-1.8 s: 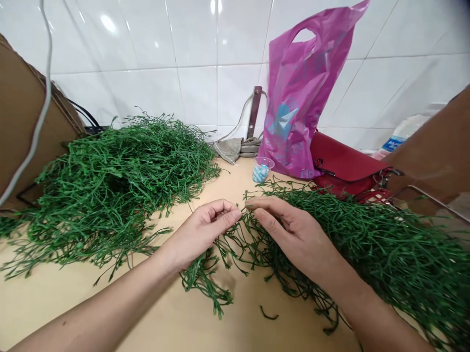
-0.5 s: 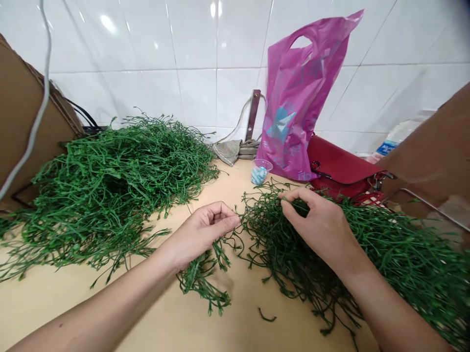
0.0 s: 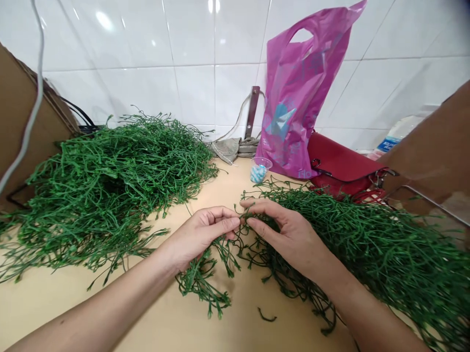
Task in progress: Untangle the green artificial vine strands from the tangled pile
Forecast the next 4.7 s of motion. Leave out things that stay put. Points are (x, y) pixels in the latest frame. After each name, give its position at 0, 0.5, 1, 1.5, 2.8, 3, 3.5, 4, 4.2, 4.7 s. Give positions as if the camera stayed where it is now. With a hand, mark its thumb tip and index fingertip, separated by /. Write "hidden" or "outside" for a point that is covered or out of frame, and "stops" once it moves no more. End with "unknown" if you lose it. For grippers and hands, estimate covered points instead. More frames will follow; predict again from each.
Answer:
green artificial vine strand bunch: (208, 268) (208, 269) (202, 269) (202, 268) (203, 277) (201, 278) (199, 269) (205, 283) (211, 274) (211, 262)
left hand: (247, 219)/(244, 227) (248, 218)/(236, 229) (238, 206)/(230, 217) (241, 209)/(234, 219) (246, 212)/(236, 229) (246, 213)/(234, 228) (222, 193)/(219, 206) (251, 226)/(243, 218) (250, 230)/(244, 222) (241, 210)/(240, 222)
right hand: (250, 218)/(244, 216) (258, 210)/(254, 222) (277, 198)/(266, 192) (251, 214)/(247, 204) (245, 220)/(241, 217) (254, 216)/(247, 221) (292, 194)/(286, 189) (252, 210)/(247, 213) (268, 197)/(263, 205) (253, 206)/(245, 199)

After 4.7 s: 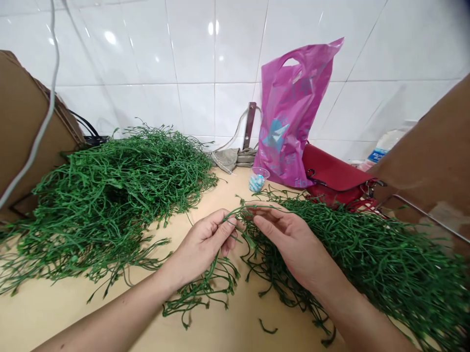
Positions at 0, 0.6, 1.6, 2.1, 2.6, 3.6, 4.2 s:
green artificial vine strand bunch: (211, 272) (206, 278) (217, 290) (205, 277) (206, 284) (207, 283) (205, 278)
left hand: (240, 220)/(239, 231) (237, 221)/(233, 236) (244, 225)/(235, 247) (231, 212)/(232, 229) (246, 225)/(240, 242) (238, 219)/(234, 236) (228, 213)/(229, 228)
right hand: (251, 216)/(243, 209) (246, 224)/(240, 225) (262, 215)/(254, 219) (254, 216)/(247, 210) (252, 226)/(249, 238) (238, 229)/(236, 241) (292, 201)/(289, 208)

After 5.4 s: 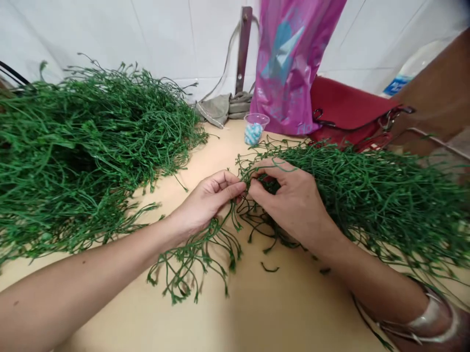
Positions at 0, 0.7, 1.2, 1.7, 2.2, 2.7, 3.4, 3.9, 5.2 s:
green artificial vine strand bunch: (203, 246) (203, 246) (200, 257) (211, 255) (211, 253) (205, 252) (205, 251) (208, 244) (211, 226)
left hand: (252, 185)/(243, 190) (256, 181)/(245, 191) (251, 193)/(247, 203) (256, 188)/(254, 204) (266, 204)/(254, 207) (255, 189)/(247, 204) (252, 188)/(243, 204) (231, 175)/(238, 193) (206, 158)/(222, 157)
right hand: (257, 180)/(249, 182) (261, 175)/(258, 185) (257, 182)/(251, 186) (264, 181)/(259, 191) (272, 173)/(269, 183) (254, 192)/(249, 199) (259, 187)/(253, 196) (285, 158)/(273, 151) (262, 274)/(276, 294)

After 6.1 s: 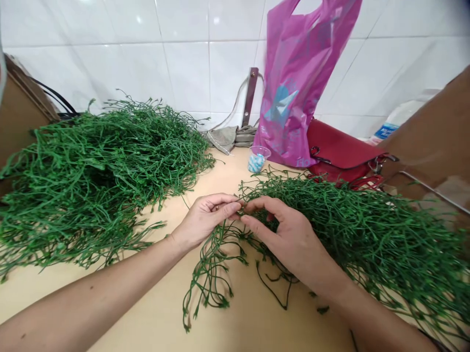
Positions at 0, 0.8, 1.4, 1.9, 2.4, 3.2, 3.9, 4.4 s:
green artificial vine strand bunch: (213, 259) (210, 276) (212, 269) (213, 278) (227, 267) (227, 238) (228, 226) (225, 221)
left hand: (245, 206)/(242, 207) (240, 206)/(235, 206) (231, 195)/(230, 196) (234, 199)/(235, 194) (258, 233)/(247, 218) (236, 195)/(237, 195) (246, 212)/(244, 197) (234, 193)/(234, 196)
right hand: (246, 213)/(246, 212) (250, 208)/(247, 216) (256, 207)/(246, 211) (230, 231)/(232, 231) (244, 211)/(247, 209) (247, 212)/(238, 211) (260, 202)/(245, 206) (262, 201)/(249, 200)

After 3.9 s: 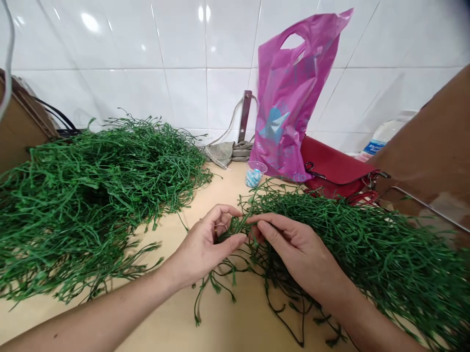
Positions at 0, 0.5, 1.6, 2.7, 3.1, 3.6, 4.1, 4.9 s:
green artificial vine strand bunch: (226, 249) (223, 243) (226, 263) (227, 272) (229, 281) (230, 283) (230, 282) (210, 255)
left hand: (244, 233)/(242, 216) (232, 213)/(232, 215) (242, 235)/(233, 233) (247, 236)/(236, 240) (251, 244)/(242, 248) (256, 246)/(241, 250) (257, 251)/(244, 251) (240, 229)/(230, 229)
right hand: (258, 222)/(244, 226) (261, 222)/(247, 220) (248, 236)/(246, 238) (263, 229)/(255, 229) (261, 247)/(260, 251) (259, 245)/(260, 249) (266, 244)/(264, 252) (298, 229)/(298, 237)

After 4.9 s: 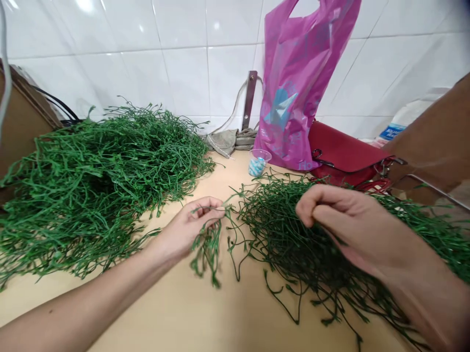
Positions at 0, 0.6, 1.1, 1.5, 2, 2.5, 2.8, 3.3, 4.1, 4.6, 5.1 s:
green artificial vine strand bunch: (210, 240) (234, 256) (236, 259) (237, 259) (235, 265) (232, 262) (231, 269) (224, 250) (217, 268) (212, 276) (217, 289)
left hand: (240, 215)/(230, 215) (250, 224)/(245, 226) (250, 231)/(248, 231) (253, 234)/(249, 237) (260, 237)/(252, 242) (252, 231)/(245, 235) (259, 240)/(249, 246) (246, 216)/(238, 221) (252, 230)/(248, 228) (253, 244)/(245, 243) (255, 265)/(250, 257)
right hand: (300, 216)/(299, 224) (250, 226)/(245, 228) (247, 238)/(248, 235) (255, 242)/(254, 236) (267, 237)/(258, 242) (254, 233)/(247, 238) (263, 240)/(256, 243) (296, 204)/(292, 205) (253, 227)/(249, 229) (258, 242)/(244, 246) (260, 263)/(259, 271)

